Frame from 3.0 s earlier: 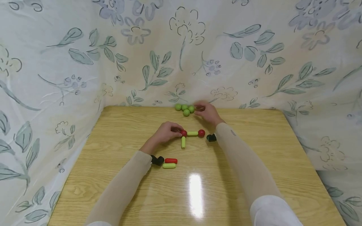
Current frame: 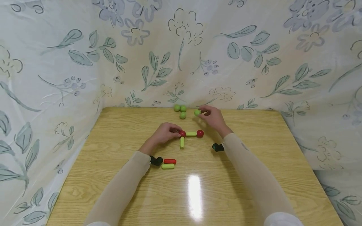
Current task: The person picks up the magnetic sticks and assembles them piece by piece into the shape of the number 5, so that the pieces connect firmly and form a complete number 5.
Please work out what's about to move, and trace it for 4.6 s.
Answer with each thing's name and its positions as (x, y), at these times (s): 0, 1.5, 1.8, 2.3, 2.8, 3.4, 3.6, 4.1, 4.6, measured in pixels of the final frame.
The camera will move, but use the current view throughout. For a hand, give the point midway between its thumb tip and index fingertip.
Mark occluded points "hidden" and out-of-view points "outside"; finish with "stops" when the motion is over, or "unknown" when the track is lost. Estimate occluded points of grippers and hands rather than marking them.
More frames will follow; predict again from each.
green magnetic ball: (197, 112) (201, 123) (202, 126) (201, 130) (199, 134) (193, 145) (190, 147) (185, 151) (184, 151)
right hand: (199, 112) (204, 123) (204, 126) (203, 130) (200, 135) (195, 145) (192, 148) (187, 152) unknown

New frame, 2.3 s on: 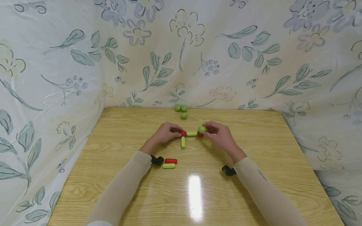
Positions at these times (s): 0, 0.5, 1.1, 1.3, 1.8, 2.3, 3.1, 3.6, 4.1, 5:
green magnetic ball: (202, 130) (200, 134) (193, 145) (191, 147) (186, 151) (185, 151) (183, 151) stops
right hand: (204, 130) (201, 135) (195, 145) (193, 148) (188, 151) unknown

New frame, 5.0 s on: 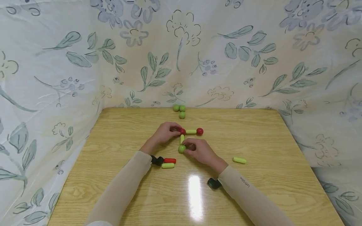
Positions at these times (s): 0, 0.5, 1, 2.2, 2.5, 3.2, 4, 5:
yellow-green magnetic stick: (239, 160) (239, 160) (239, 160) (239, 160) (239, 160) (240, 159) (239, 158) (224, 151)
left hand: (183, 131) (180, 131) (178, 142) (182, 149) stops
right hand: (184, 149) (187, 147) (199, 143) (240, 148) (241, 152) (240, 161) (239, 159) (225, 152)

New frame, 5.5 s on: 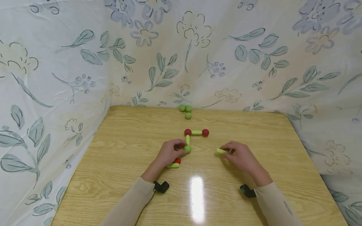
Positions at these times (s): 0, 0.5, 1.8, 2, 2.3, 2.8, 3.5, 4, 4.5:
yellow-green magnetic stick: (223, 151) (218, 150) (206, 149) (205, 149) (203, 149) (200, 149) stops
right hand: (223, 153) (219, 152) (206, 150) (204, 150) (202, 150) (200, 150) stops

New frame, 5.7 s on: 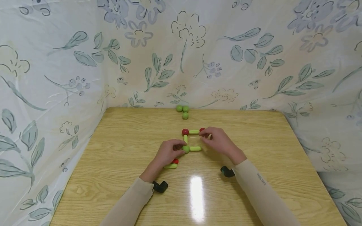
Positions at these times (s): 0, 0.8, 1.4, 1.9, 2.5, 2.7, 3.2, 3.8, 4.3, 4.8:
right hand: (202, 138) (202, 136) (199, 127) (193, 118) (190, 114) (190, 114) (188, 113) stops

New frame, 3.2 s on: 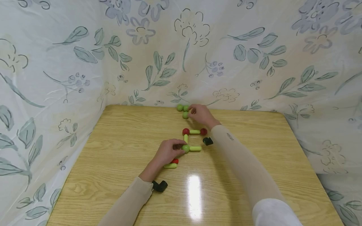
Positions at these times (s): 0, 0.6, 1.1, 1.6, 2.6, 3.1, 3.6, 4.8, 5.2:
green magnetic ball: (186, 115) (186, 115) (186, 115) (187, 115) (189, 116) (196, 117) (201, 118) (210, 124) (211, 127)
right hand: (189, 113) (187, 114) (187, 114) (187, 114) (192, 114) (199, 115) (204, 117) (214, 123) (214, 126)

